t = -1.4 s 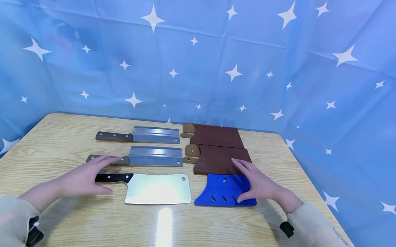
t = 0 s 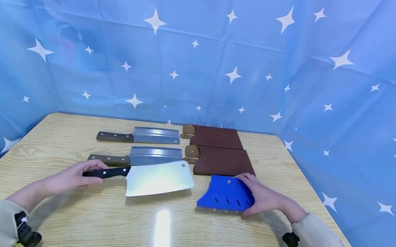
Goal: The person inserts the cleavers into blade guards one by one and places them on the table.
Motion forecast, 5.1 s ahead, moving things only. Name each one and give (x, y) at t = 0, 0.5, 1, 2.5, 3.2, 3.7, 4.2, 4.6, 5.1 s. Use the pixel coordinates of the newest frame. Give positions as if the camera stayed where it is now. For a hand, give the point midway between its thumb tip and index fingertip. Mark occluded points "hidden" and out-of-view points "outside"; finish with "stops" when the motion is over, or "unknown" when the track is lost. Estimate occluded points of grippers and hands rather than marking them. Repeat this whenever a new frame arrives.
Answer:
wide cleaver with black handle: (143, 178) (153, 159) (153, 160) (158, 164) (158, 176) (157, 185) (160, 180) stops
blue plastic blade guard: (229, 193) (223, 179) (220, 177) (222, 179) (222, 180) (220, 190) (217, 184) stops
left hand: (110, 174) (123, 161) (124, 161) (127, 168) (128, 174) (130, 177) (134, 175) stops
right hand: (242, 195) (238, 181) (236, 179) (237, 181) (237, 181) (235, 188) (233, 183) stops

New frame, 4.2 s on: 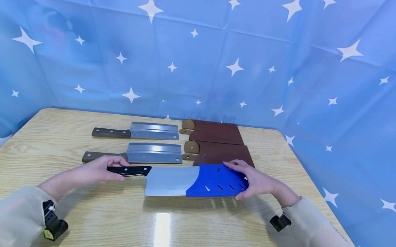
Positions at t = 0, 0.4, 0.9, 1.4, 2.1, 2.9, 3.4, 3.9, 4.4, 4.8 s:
wide cleaver with black handle: (158, 178) (157, 179) (158, 180) (174, 178) (173, 184) (173, 189) stops
blue plastic blade guard: (217, 181) (215, 182) (215, 183) (200, 184) (198, 190) (198, 194) stops
left hand: (131, 174) (132, 173) (133, 174) (151, 175) (149, 181) (146, 185) (137, 162) (123, 154) (113, 161) (111, 162)
right hand: (234, 181) (232, 182) (233, 183) (218, 183) (215, 190) (213, 194) (220, 166) (225, 152) (234, 156) (238, 164)

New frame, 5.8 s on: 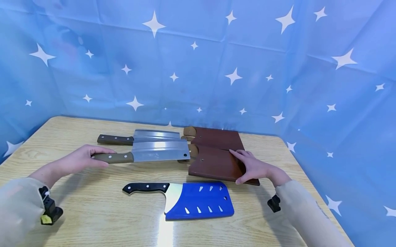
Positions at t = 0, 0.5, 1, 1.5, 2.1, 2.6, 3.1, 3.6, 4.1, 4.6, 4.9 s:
cleaver with light wooden handle: (140, 153) (143, 156) (150, 157) (159, 157) (167, 157) (169, 155) (161, 157) (161, 160) (161, 164) stops
brown leather blade sheath: (220, 165) (216, 163) (210, 161) (204, 159) (200, 158) (198, 158) (195, 158) (194, 160) (194, 164) (194, 167) (194, 167)
left hand: (117, 159) (119, 161) (128, 162) (137, 161) (148, 160) (154, 160) (161, 158) (163, 160) (164, 164) (158, 155) (147, 144)

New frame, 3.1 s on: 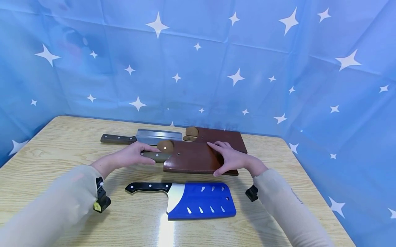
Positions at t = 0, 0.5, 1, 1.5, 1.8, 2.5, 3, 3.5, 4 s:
brown leather blade sheath: (197, 158) (196, 160) (196, 164) (197, 168) stops
left hand: (163, 158) (165, 160) (167, 164) (160, 155) (150, 143) (133, 139) (125, 143) (123, 141) (122, 139)
right hand: (215, 157) (213, 161) (212, 165) (214, 156) (221, 140) (222, 138) (230, 145) (233, 146) (235, 147)

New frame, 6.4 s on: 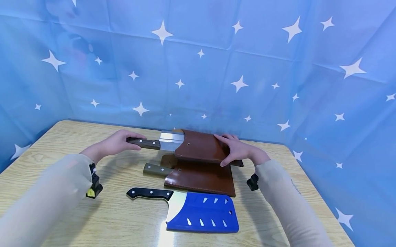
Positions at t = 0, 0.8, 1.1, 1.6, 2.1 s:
cleaver with dark wooden handle: (166, 142) (174, 138) (174, 135) (166, 136) (167, 134)
brown leather blade sheath: (205, 148) (201, 143) (200, 140) (198, 138) (196, 137)
left hand: (148, 144) (160, 139) (162, 137) (169, 136) (171, 135)
right hand: (223, 149) (219, 144) (218, 141) (216, 140) (213, 139)

